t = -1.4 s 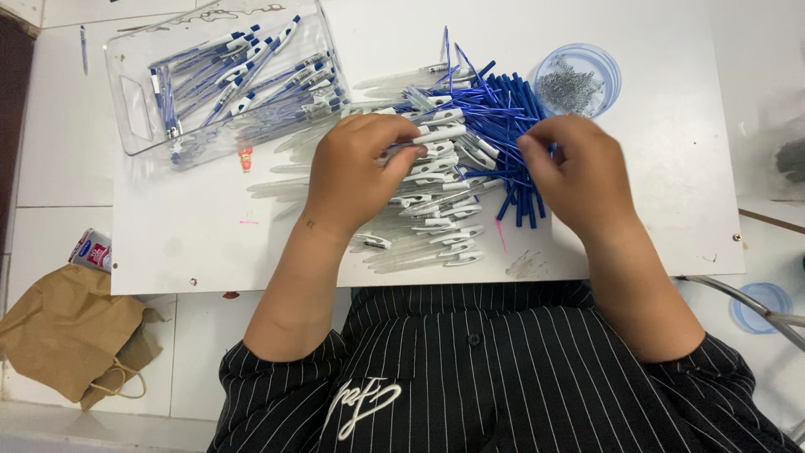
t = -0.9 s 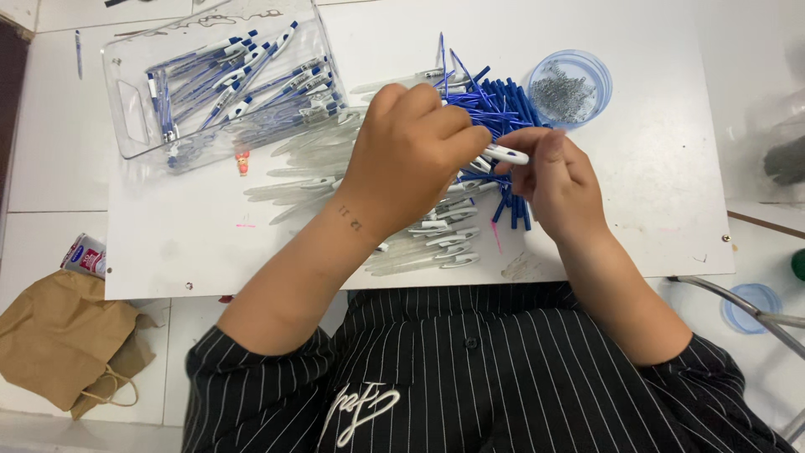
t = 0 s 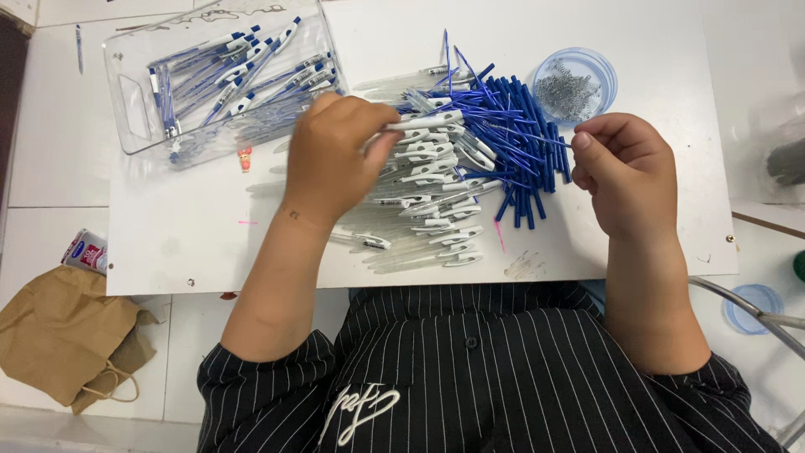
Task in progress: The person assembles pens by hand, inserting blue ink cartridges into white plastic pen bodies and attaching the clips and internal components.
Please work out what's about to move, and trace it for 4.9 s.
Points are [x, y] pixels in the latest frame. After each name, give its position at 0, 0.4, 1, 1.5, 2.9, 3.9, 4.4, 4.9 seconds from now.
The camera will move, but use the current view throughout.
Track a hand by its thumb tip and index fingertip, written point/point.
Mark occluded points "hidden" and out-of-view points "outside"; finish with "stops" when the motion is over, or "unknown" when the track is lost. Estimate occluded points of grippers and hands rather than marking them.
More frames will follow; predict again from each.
clear pen barrel with white clip: [405, 125] [446, 158] [453, 178] [418, 127] hidden hidden hidden hidden
thin blue ink cartridge: [538, 137] [525, 156] hidden hidden hidden hidden hidden hidden
clear pen with white clip: hidden hidden hidden hidden [289, 81] [473, 184] [471, 203] [404, 185]
blue pen plunger: hidden hidden hidden hidden hidden [526, 186] [525, 202] [569, 153]
thin blue ink cartridge: hidden hidden hidden hidden hidden [468, 187] [434, 186] [400, 186]
left hand: [396, 132]/[396, 124] [441, 162]/[458, 149] [451, 182]/[473, 162] [435, 168]/[423, 106] [299, 89]/[290, 87] [462, 193]/[473, 177] [459, 209]/[468, 193] [398, 194]/[404, 178]
right hand: [579, 138]/[583, 134] [556, 153]/[561, 140] [506, 175]/[527, 138] [564, 108]/[566, 101] [586, 102]/[584, 96] [532, 185]/[526, 179] [540, 188]/[526, 211] [583, 159]/[585, 157]

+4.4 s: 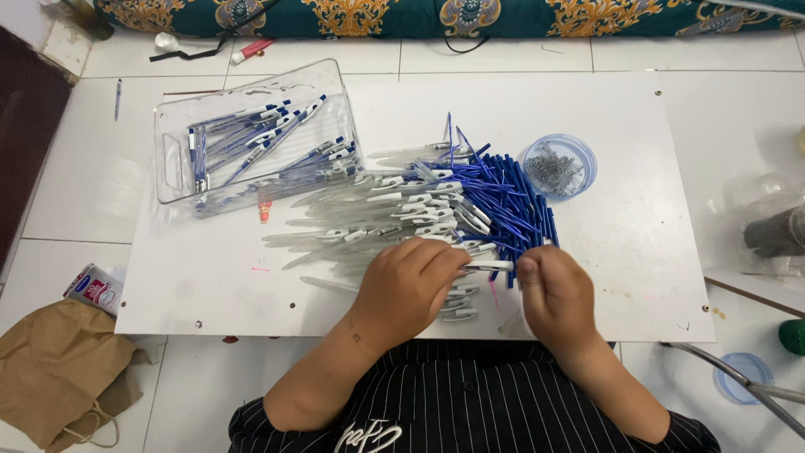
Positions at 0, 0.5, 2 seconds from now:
clear pen with white clip: [468, 264] [409, 244] [436, 247]
blue pen plunger: [517, 266] [554, 225] hidden
thin blue ink cartridge: [435, 247] [405, 245] [496, 241]
left hand: [457, 269]/[466, 256] [403, 252]/[409, 238] [437, 258]/[445, 232]
right hand: [530, 254]/[518, 273] [567, 230]/[568, 229] [533, 233]/[523, 237]

